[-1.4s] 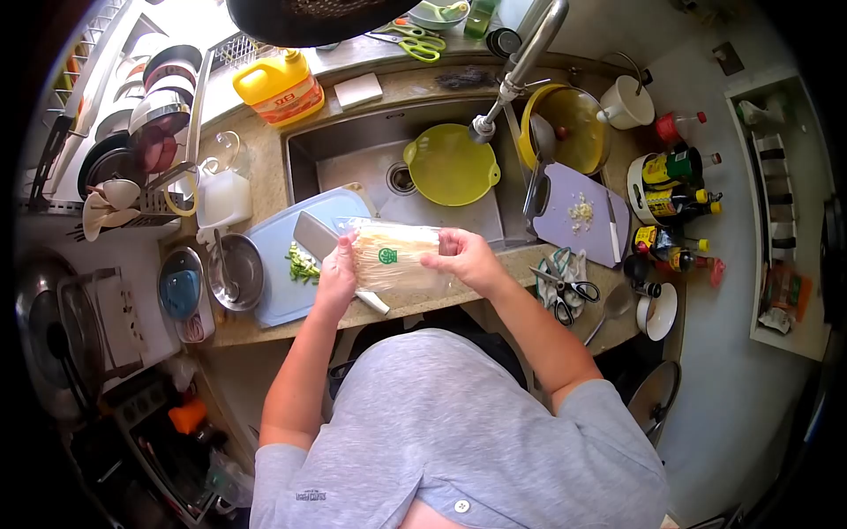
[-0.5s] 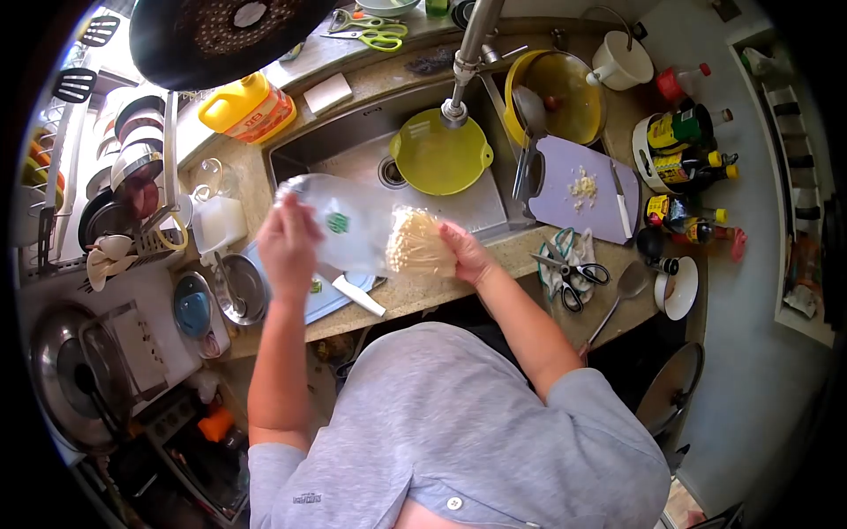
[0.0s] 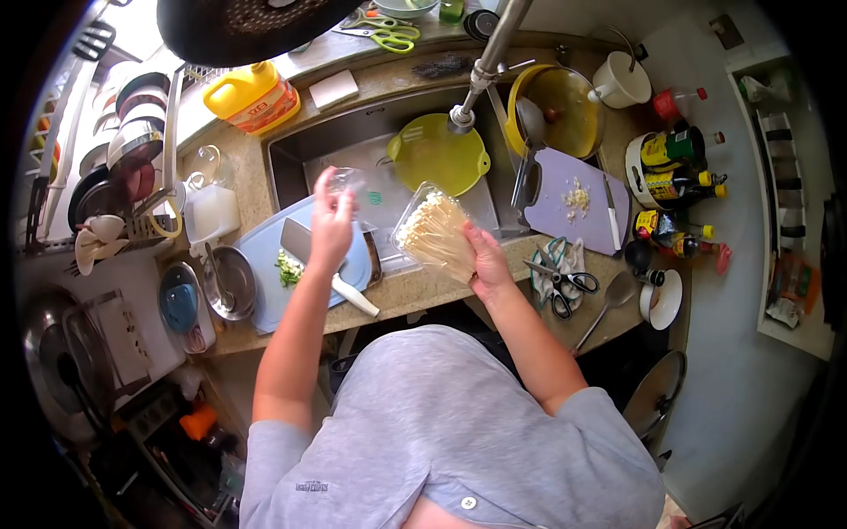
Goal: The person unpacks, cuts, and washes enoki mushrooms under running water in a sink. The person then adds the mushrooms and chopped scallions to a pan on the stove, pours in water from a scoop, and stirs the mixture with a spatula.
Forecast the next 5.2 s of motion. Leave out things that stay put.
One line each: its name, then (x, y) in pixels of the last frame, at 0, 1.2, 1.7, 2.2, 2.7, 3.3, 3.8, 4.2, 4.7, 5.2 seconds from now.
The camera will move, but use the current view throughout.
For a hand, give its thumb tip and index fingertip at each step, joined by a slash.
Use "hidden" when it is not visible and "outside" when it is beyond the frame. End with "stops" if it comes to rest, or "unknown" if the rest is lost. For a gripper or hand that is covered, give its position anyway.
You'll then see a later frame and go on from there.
bunch of enoki mushrooms: (438, 235) (485, 267) (474, 263) (445, 235) (439, 225) (399, 204) (380, 207) (356, 205) (328, 222) (314, 251)
clear plastic wrapper with green logo: (371, 198) (413, 223) stops
clear plastic tray: (435, 237) (484, 263) (473, 261) (440, 233) (420, 222) (425, 210) (419, 198) (455, 185) (432, 171) (432, 171)
lime green colander bowl: (438, 156) (438, 157) (377, 174) (362, 176) (352, 174) stops
left hand: (348, 190)/(340, 173) (403, 179)/(399, 177) (349, 189)/(343, 186) (335, 158)/(325, 155) (452, 259)/(448, 197) (394, 240)/(405, 169) (314, 207)/(380, 164) (290, 209)/(361, 163) (265, 217)/(326, 174) (259, 249)/(315, 206)
right hand: (470, 224)/(457, 225) (517, 262)/(511, 262) (507, 258)/(500, 260) (484, 223)/(467, 229) (462, 193)/(446, 211) (402, 168)/(423, 191) (375, 145)/(415, 158) (441, 149)/(460, 166) (464, 204)/(467, 204) (314, 258)/(331, 216)

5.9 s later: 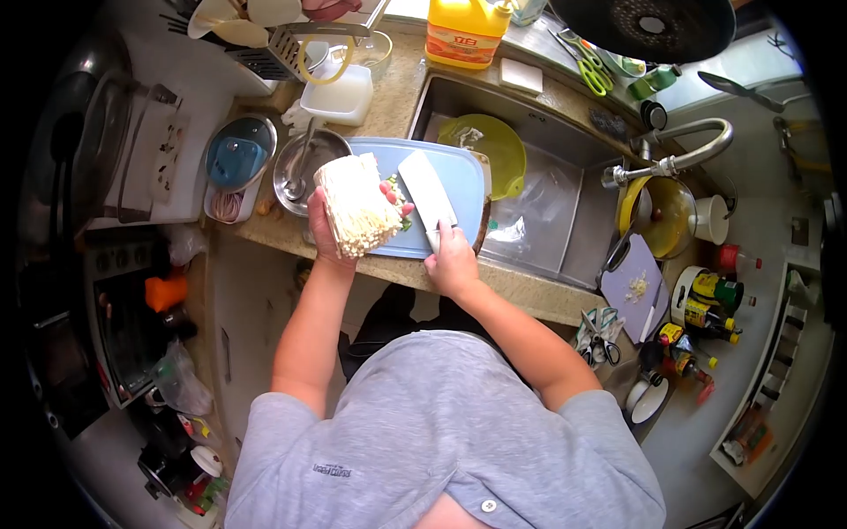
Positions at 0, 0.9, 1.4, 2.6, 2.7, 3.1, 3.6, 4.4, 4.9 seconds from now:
bunch of enoki mushrooms: (356, 204) (460, 177) (448, 172) (443, 177) (444, 178) (445, 179) (455, 180) (429, 175) (429, 175)
cleaver with white handle: (429, 201) (483, 200) (463, 189) (451, 187) (451, 193) (448, 190) (452, 199) (495, 229) (437, 259)
enoki root end: hidden hidden (462, 183) (462, 183) (462, 183) (462, 183) (462, 183) (476, 197) (360, 237)
left hand: (310, 187)/(374, 160) (440, 202)/(454, 153) (438, 202)/(446, 160) (432, 204)/(440, 166) (432, 206)/(441, 167) (430, 205)/(441, 166) (445, 210)/(453, 150) (464, 219)/(481, 196) (381, 245)/(362, 222)
right hand: (431, 256)/(441, 228) (484, 233)/(485, 226) (465, 229)/(466, 224) (460, 218)/(455, 227) (460, 222)/(453, 233) (456, 214)/(450, 225) (468, 248)/(463, 247) (500, 270)/(500, 262) (472, 287)/(469, 263)

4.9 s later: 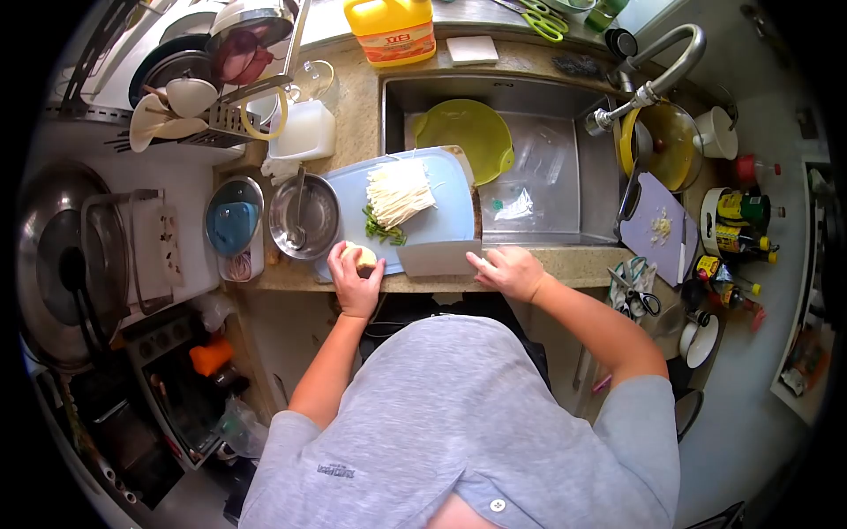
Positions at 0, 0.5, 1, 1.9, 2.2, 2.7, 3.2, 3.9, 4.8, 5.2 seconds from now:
bunch of enoki mushrooms: (400, 192) (417, 184) (425, 188) (401, 167) (396, 163) (533, 149) (562, 141) (568, 153) (559, 145) (559, 149)
clear plastic tray: (541, 153) (541, 153) (541, 153) (541, 153) (541, 153) (531, 166) (586, 155) hidden hidden hidden
cleaver with white handle: (446, 258) (441, 241) (442, 254) stops
left hand: (384, 263)/(358, 248) (425, 213)/(404, 141) (421, 209)/(421, 170) (388, 162)/(416, 153) (363, 148)/(413, 146) (523, 128)/(540, 147) (552, 119)/(574, 138) (580, 135)/(571, 132) (567, 148)/(563, 137) (562, 150)/(560, 139)
right hand: (483, 279)/(472, 256) (481, 257)/(482, 227) (530, 204)/(542, 192) (448, 152)/(450, 125) (528, 156)/(534, 155) (548, 180)/(549, 181) (642, 97)/(650, 90) (580, 134)/(575, 131) (570, 146)/(568, 142) (569, 147)/(564, 146)

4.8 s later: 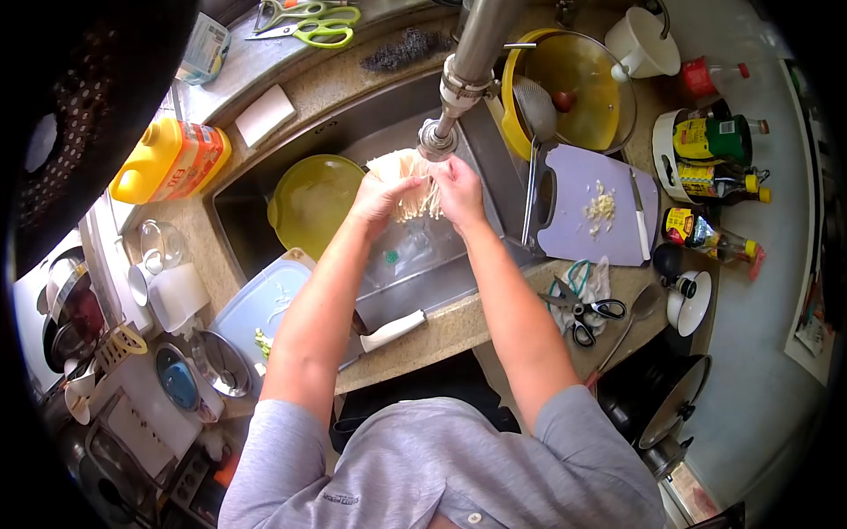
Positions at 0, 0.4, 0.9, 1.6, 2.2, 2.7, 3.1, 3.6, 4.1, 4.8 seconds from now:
bunch of enoki mushrooms: (409, 183) (412, 186) (410, 187) (413, 193) (410, 194) (417, 195) (411, 193) (414, 191) (417, 191) (425, 195)
right hand: (431, 166)/(429, 160) (431, 168)/(428, 167) (429, 162)/(428, 157) (421, 170)/(420, 165) (414, 174)/(419, 162) (415, 177)/(417, 163) (429, 170)/(427, 156) stops

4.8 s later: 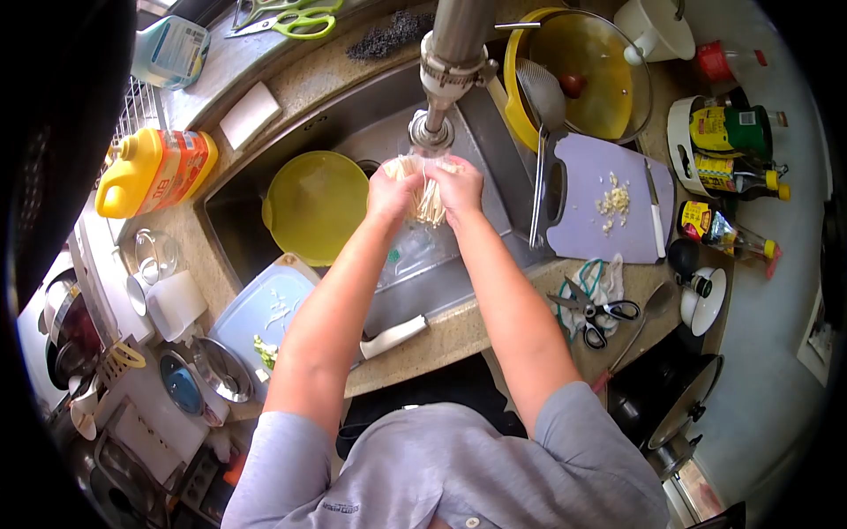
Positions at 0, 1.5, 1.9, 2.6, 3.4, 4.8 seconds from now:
left hand: (420, 177)/(414, 165) (429, 174)/(423, 165) (424, 171)/(425, 167) stops
right hand: (423, 165)/(437, 154) (424, 156)/(421, 144) (423, 157)/(418, 141) (420, 159)/(420, 143) (420, 160)/(418, 148) (416, 162)/(412, 153)

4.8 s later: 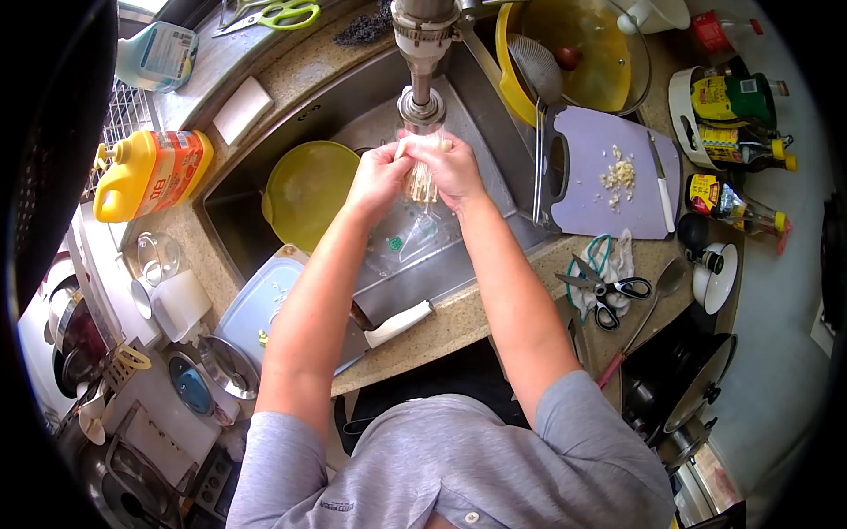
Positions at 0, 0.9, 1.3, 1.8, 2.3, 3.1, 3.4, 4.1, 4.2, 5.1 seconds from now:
bunch of enoki mushrooms: (421, 175) (427, 159) (412, 158) (423, 157) stops
clear plastic tray: hidden hidden (371, 166) (371, 166) (371, 166) (420, 158) (427, 155) (426, 151) stops
metal faucet lever: (506, 0) (506, 0) (508, 13) (510, 30) (513, 49) outside stops
left hand: (417, 152)/(426, 152) (410, 179)/(405, 157) (378, 236)/(386, 231) (360, 283)/(364, 279) (413, 140)/(413, 126) (381, 134)/(376, 133) (390, 128)/(385, 135) (408, 136)/(408, 136) (411, 125)/(411, 124) (394, 112)/(388, 112)
right hand: (411, 143)/(407, 135) (436, 116)/(416, 116) (423, 133)/(431, 133) (423, 156)/(435, 137) (506, 56)/(509, 53) (433, 164)/(455, 145) (441, 153)/(459, 140) (432, 153)/(436, 147) (445, 152)/(445, 149) (450, 155)/(457, 146)

